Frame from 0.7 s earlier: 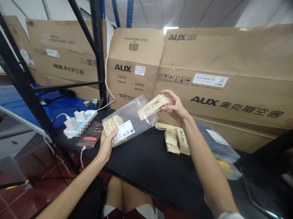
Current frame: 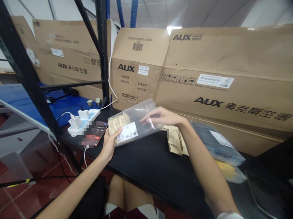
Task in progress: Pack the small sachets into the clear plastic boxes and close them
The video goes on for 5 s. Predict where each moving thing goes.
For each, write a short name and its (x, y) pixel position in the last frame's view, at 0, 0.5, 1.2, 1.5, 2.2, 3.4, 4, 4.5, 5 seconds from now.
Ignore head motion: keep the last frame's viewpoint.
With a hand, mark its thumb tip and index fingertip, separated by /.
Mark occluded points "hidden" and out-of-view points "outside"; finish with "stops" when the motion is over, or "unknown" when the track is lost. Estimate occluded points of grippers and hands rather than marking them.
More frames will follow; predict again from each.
clear plastic box with white label: (135, 123) (131, 120) (131, 121) (136, 126) (130, 120) (132, 121) (128, 118) (129, 120) (129, 120)
tan paper sachets: (163, 127) (162, 126) (161, 101) hidden hidden hidden hidden hidden hidden
tan paper sachets: hidden hidden hidden hidden (170, 128) (156, 111) (125, 118) hidden hidden
tan paper sachets: hidden hidden hidden hidden hidden (153, 144) (153, 144) (148, 145) (148, 140)
right hand: (146, 122)/(142, 122) (162, 131)/(156, 125) (167, 103)/(166, 89) unknown

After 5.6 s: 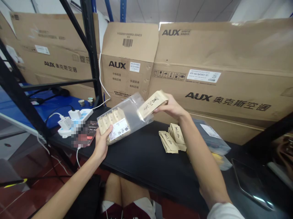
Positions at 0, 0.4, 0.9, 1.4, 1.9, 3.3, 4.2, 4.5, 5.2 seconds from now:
clear plastic box with white label: (125, 119) (131, 124) (125, 120) (126, 119) (130, 122) (128, 120) (131, 122) (131, 122) (135, 129)
tan paper sachets: (152, 105) (134, 119) (125, 118) hidden hidden hidden hidden hidden hidden
tan paper sachets: (178, 134) (177, 135) (177, 136) (161, 103) (144, 119) (132, 119) hidden hidden hidden
tan paper sachets: hidden hidden hidden (162, 124) (162, 124) (162, 124) (161, 114) (166, 103) (144, 126)
left hand: (113, 125)/(108, 122) (118, 128)/(113, 123) (113, 125)/(109, 123) (113, 125)/(108, 123) (117, 128)/(112, 125) (115, 128)/(110, 125) (116, 128)/(111, 126) (116, 128)/(112, 126) (121, 131)/(115, 126)
right hand: (153, 111)/(153, 99) (130, 119)/(141, 125) (158, 135)/(163, 130) (165, 107)/(168, 95) (147, 114)/(158, 113) (160, 109)/(156, 110) (159, 117)/(157, 111) (173, 103)/(174, 93) (146, 119)/(150, 123)

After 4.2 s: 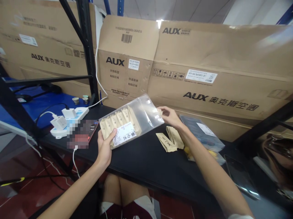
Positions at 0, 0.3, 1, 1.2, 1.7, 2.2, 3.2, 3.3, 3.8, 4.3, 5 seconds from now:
clear plastic box with white label: (130, 122) (131, 121) (135, 128) (135, 127) (129, 122) (129, 122) (136, 129) (136, 129) (131, 123) stops
tan paper sachets: (160, 113) (167, 103) (146, 126) (143, 124) (136, 118) (136, 118) hidden hidden hidden hidden hidden
tan paper sachets: (166, 142) (166, 142) (166, 142) (166, 142) (166, 143) (174, 100) (149, 130) (149, 130) (142, 121) hidden hidden
tan paper sachets: (175, 137) (175, 137) (175, 137) (175, 137) (175, 137) (175, 137) (175, 137) (175, 137) (172, 136) (162, 116) (164, 107)
left hand: (116, 128)/(110, 126) (116, 128)/(110, 125) (121, 131)/(114, 126) (120, 130)/(114, 126) (116, 128)/(110, 125) (116, 128)/(110, 125) (121, 131)/(114, 126) (121, 131)/(114, 126) (117, 129)/(111, 126) stops
right hand: (158, 117)/(156, 110) (174, 103)/(174, 93) (147, 118)/(150, 123) (152, 117)/(151, 121) (159, 145)/(157, 136) (176, 100)/(182, 90) (147, 121)/(149, 124) (149, 120)/(156, 129) (161, 135)/(161, 129) (162, 120)/(160, 111) (165, 107)/(165, 96)

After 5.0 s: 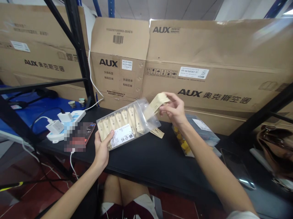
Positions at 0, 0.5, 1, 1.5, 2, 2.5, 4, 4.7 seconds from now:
clear plastic box with white label: (128, 124) (126, 122) (127, 123) (127, 122) (125, 122) (124, 119) (143, 134) (142, 134)
tan paper sachets: (156, 105) (137, 115) (138, 115) hidden hidden hidden hidden hidden
single tan paper sachet: (157, 133) (157, 133) (157, 133) (153, 106) (140, 109) (135, 109) hidden hidden
left hand: (114, 129)/(107, 127) (112, 129)/(107, 126) (112, 129)/(107, 126) (112, 129)/(106, 127) (111, 129)/(106, 126) (109, 128)/(106, 126) (131, 116)/(128, 105) (130, 115)/(130, 110)
right hand: (158, 105)/(158, 94) (158, 102)/(154, 104) (147, 127)/(146, 122) (161, 110)/(164, 100) (147, 115)/(147, 112) (143, 124)/(140, 111) (157, 116)/(158, 116) (156, 118)/(156, 112)

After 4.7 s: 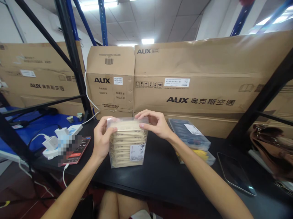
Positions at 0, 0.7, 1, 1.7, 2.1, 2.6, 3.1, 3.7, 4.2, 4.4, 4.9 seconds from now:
left hand: (117, 126)/(117, 121) (116, 126)/(117, 123) (115, 126)/(117, 118) (138, 120)/(136, 123) (141, 120)/(136, 125) (134, 119)/(134, 118) (123, 123)/(123, 120) (122, 125)/(121, 121) (121, 124)/(121, 124) (121, 125)/(120, 126) (120, 126)/(120, 126)
right hand: (140, 126)/(140, 121) (138, 125)/(139, 122) (138, 125)/(136, 120) (140, 127)/(140, 121) (141, 128)/(141, 123) (140, 125)/(138, 114) (128, 124)/(125, 125) (123, 123)/(123, 124) (122, 122)/(124, 123) (123, 122)/(124, 123) (125, 124)/(126, 126)

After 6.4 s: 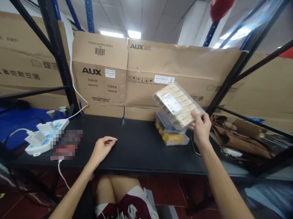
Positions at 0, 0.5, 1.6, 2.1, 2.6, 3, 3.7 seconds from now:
clear plastic box with white label: (179, 106) (179, 118) (156, 117) (100, 115) (95, 111) (96, 107) (96, 106)
clear box of dark sachets: (168, 123) (168, 123) (153, 129) (109, 124) (93, 121) (82, 116) (92, 116)
clear box of yellow sachets: (172, 136) (172, 136) (155, 137) (111, 132) (106, 125) (105, 122) (100, 122)
left hand: (116, 139)/(117, 140) (119, 142)/(121, 145) (119, 141)/(121, 142) (114, 137)/(105, 127) (92, 117)/(74, 113) (102, 111)/(82, 110) (127, 125)/(132, 124)
right hand: (191, 111)/(196, 110) (182, 122)/(187, 118) (168, 122)/(161, 125) (122, 116)/(118, 122) (121, 109)/(119, 113) (116, 115)/(114, 121) (143, 133)/(139, 133)

